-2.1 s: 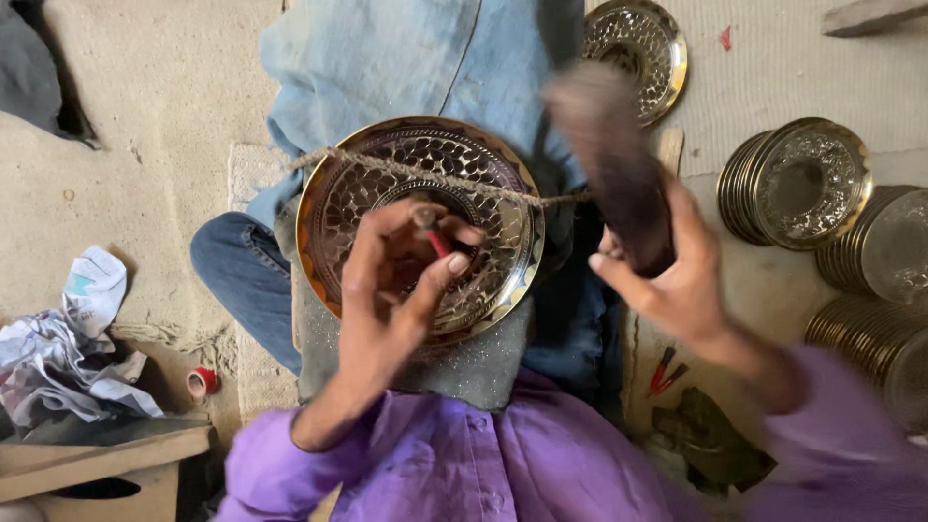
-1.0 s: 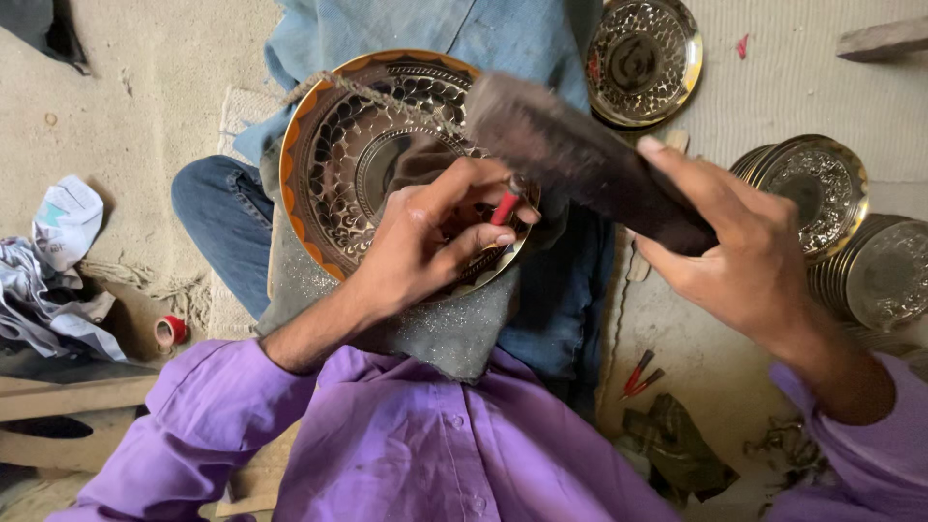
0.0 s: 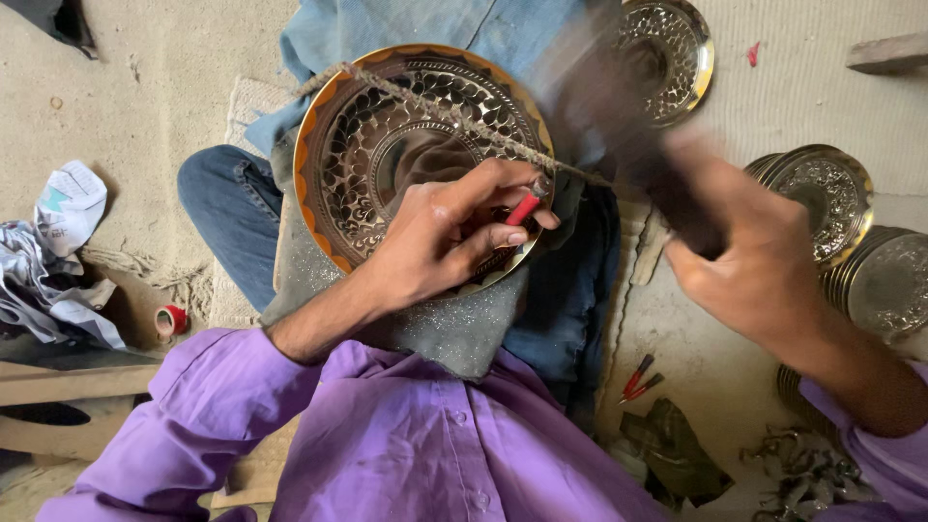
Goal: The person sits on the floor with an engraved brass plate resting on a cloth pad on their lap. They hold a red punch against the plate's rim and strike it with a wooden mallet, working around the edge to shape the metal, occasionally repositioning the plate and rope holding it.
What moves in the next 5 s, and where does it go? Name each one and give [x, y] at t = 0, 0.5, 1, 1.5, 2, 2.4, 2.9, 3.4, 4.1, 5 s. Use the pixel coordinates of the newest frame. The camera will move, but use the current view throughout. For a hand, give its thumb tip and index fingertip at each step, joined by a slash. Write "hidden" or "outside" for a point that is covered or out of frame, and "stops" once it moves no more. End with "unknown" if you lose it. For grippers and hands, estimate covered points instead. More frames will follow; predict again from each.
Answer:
red-handled metal punch: [523, 209] [525, 211] [526, 211] [526, 210] [525, 202] [517, 187] [555, 260] [546, 291] stops
dark wooden mallet: [635, 145] [616, 171] [702, 116] [621, 174] [781, 102] [643, 176] [681, 332] [719, 442] [691, 397] [633, 336]
left hand: [517, 233]/[530, 183] [518, 233]/[537, 178] [523, 232]/[539, 176] [520, 232]/[539, 182] [521, 227]/[533, 169] [513, 219]/[537, 164] [532, 280]/[604, 257] [518, 294]/[585, 308] stops
right hand: [670, 231]/[671, 149] [679, 232]/[677, 149] [674, 242]/[726, 109] [699, 232]/[672, 142] [690, 224]/[737, 147] [671, 254]/[689, 154] [591, 352]/[641, 336] [617, 391]/[654, 401] [620, 374]/[706, 380] [631, 369]/[666, 357]

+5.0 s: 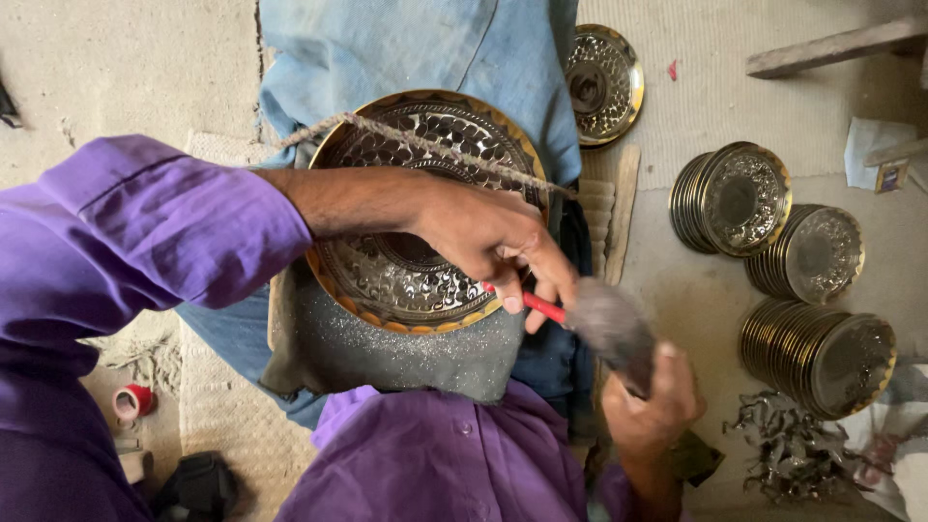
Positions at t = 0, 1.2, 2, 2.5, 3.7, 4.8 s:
red-handled metal punch: [539, 304] [544, 296] [543, 238] [542, 246] [550, 239] [550, 241]
dark wooden mallet: [616, 334] [769, 420] [630, 292] [751, 347] [723, 219] [700, 240]
left hand: [510, 312]/[581, 318] [521, 308]/[582, 305] [526, 261]/[578, 223] [512, 250]/[575, 236] [530, 258]/[579, 226] [519, 251]/[580, 226]
right hand: [618, 366]/[651, 348] [644, 361]/[679, 370] [564, 325]/[621, 300] [642, 315]/[745, 310] [620, 277]/[687, 226] [635, 277]/[652, 261]

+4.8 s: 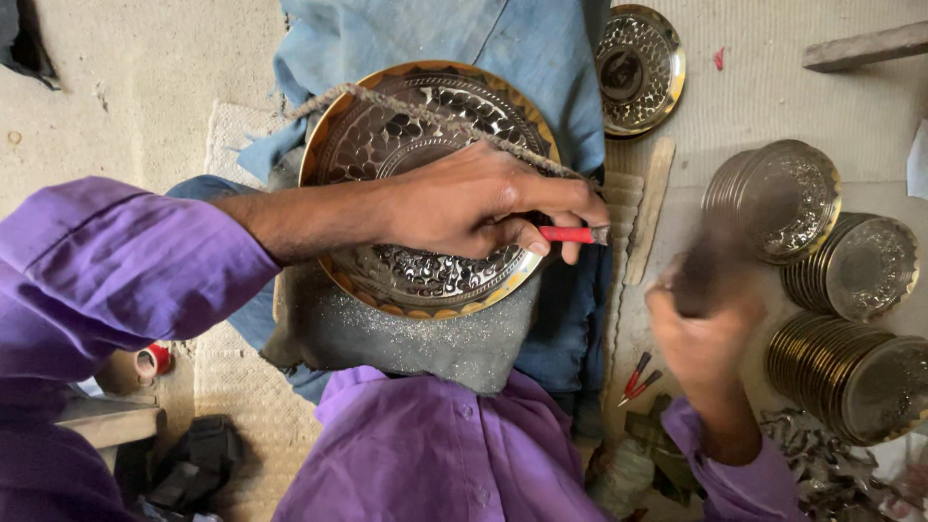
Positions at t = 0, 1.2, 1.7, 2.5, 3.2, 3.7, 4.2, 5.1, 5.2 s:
red-handled metal punch: [567, 233] [567, 245] [566, 244] [565, 247] [561, 250] [564, 242] [452, 214] [441, 248] [441, 247]
dark wooden mallet: [732, 244] [812, 346] [762, 229] [800, 211] [650, 243] [822, 275] [667, 264] [724, 101] [662, 93]
left hand: [533, 242]/[599, 219] [546, 263]/[602, 232] [522, 245]/[598, 228] [518, 248]/[600, 235] [519, 243]/[601, 235] [541, 250]/[601, 229] [473, 242]/[453, 186] [452, 269]/[436, 223] [452, 268]/[436, 224]
right hand: [657, 278]/[677, 262] [722, 312]/[847, 293] [664, 284]/[737, 234] [666, 280]/[766, 205] [676, 272]/[700, 230] [690, 273]/[741, 259] [568, 280]/[597, 271] [608, 216]/[693, 90] [591, 232]/[623, 122]

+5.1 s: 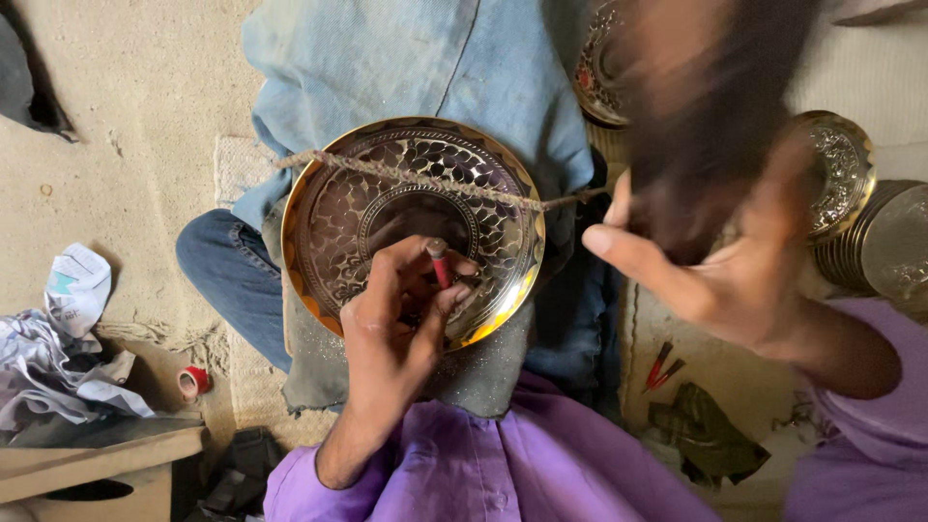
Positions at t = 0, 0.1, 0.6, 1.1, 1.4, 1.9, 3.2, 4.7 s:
red-handled metal punch: [441, 268] [441, 268] [437, 268] [436, 272] [437, 269] [439, 269] hidden [445, 231]
dark wooden mallet: [710, 116] [646, 108] [538, 132] [486, 226] [516, 141] [500, 216] [703, 256] [646, 198]
left hand: [454, 288]/[433, 245] [454, 286]/[434, 246] [454, 284]/[429, 253] [451, 284]/[427, 258] [450, 289]/[428, 259] [450, 284]/[433, 256] [282, 455]/[237, 430] [465, 247]/[439, 203]
right hand: [598, 237]/[677, 107] [585, 250]/[605, 145] [582, 237]/[537, 145] [635, 233]/[539, 191] [641, 234]/[542, 196] [636, 224]/[542, 190] [581, 267]/[623, 253] [583, 274]/[612, 254]

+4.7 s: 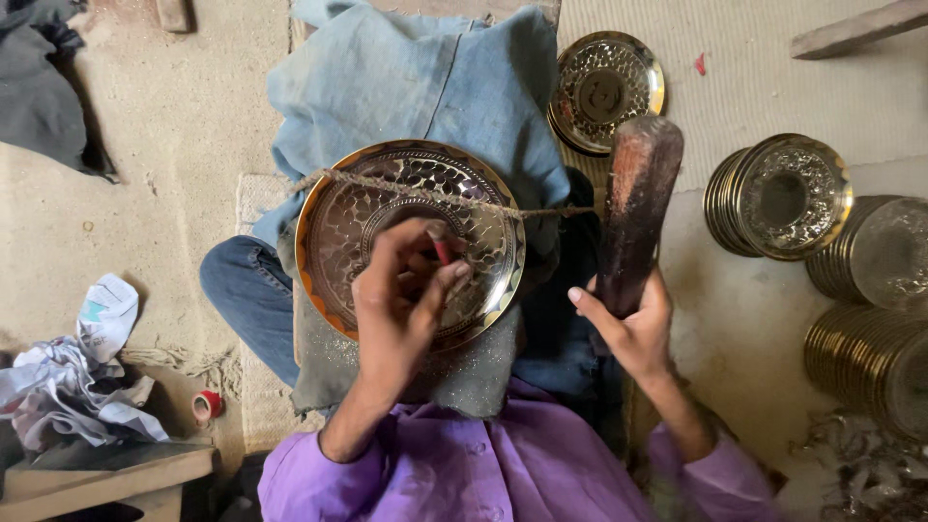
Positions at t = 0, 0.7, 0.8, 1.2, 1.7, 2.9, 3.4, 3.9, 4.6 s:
red-handled metal punch: [442, 249] [444, 264] [445, 264] [445, 268] [450, 262] [450, 268] [412, 261] [417, 276] [416, 272]
dark wooden mallet: [632, 218] [490, 217] [491, 189] [493, 228] [518, 180] [504, 217] [498, 207] [541, 131] [469, 221]
left hand: [462, 264]/[435, 223] [452, 281]/[441, 249] [454, 281]/[445, 249] [454, 281]/[440, 254] [458, 281]/[448, 245] [458, 285]/[447, 259] [435, 278]/[410, 242] [433, 291]/[414, 260] [434, 288]/[416, 254]
right hand: [577, 291]/[604, 271] [574, 250]/[561, 166] [573, 240]/[586, 152] [595, 242]/[535, 191] [616, 240]/[539, 204] [631, 242]/[556, 191] [613, 253]/[541, 180] [589, 214]/[627, 125] [603, 242]/[509, 201]

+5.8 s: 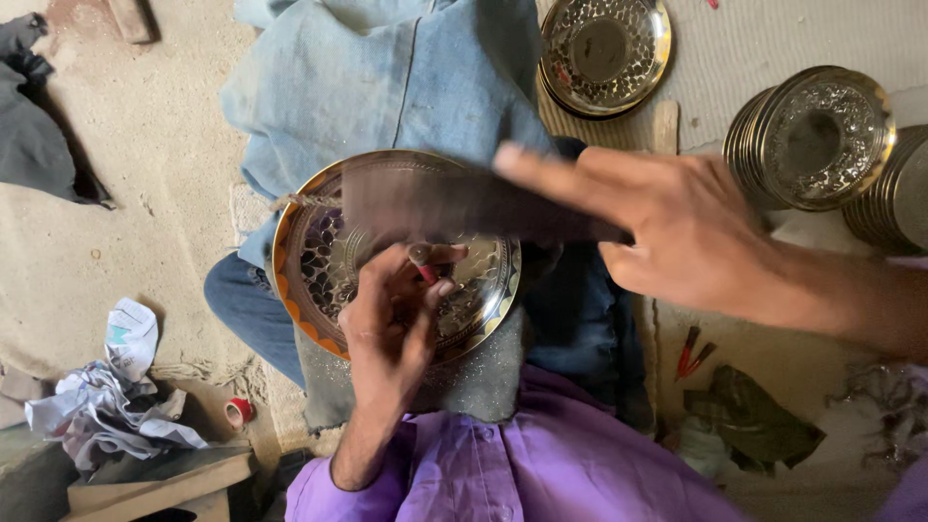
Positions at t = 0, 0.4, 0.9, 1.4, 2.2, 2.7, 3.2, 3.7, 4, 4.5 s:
red-handled metal punch: [426, 270] [436, 272] [221, 388] [282, 394] [283, 400] [282, 401] [285, 391] [283, 386] [282, 386] [223, 329]
dark wooden mallet: [486, 203] [501, 191] [666, 170] [647, 211] [659, 218] [657, 221] [650, 209] [650, 206] [650, 204] [638, 206]
left hand: [440, 286]/[419, 253] [450, 284]/[429, 251] [217, 351]/[181, 359] [264, 367]/[261, 385] [265, 374]/[263, 393] [264, 378]/[261, 398] [269, 370]/[256, 391] [270, 368]/[268, 382] [268, 370]/[259, 379] [221, 283]/[234, 293]
right hand: [618, 219]/[516, 179] [626, 226]/[548, 155] [621, 198]/[695, 136] [645, 214]/[654, 199] [648, 207]/[659, 207] [648, 217]/[660, 213] [645, 199]/[665, 190] [663, 230]/[659, 232] [661, 207]/[639, 214] [618, 216]/[652, 181]

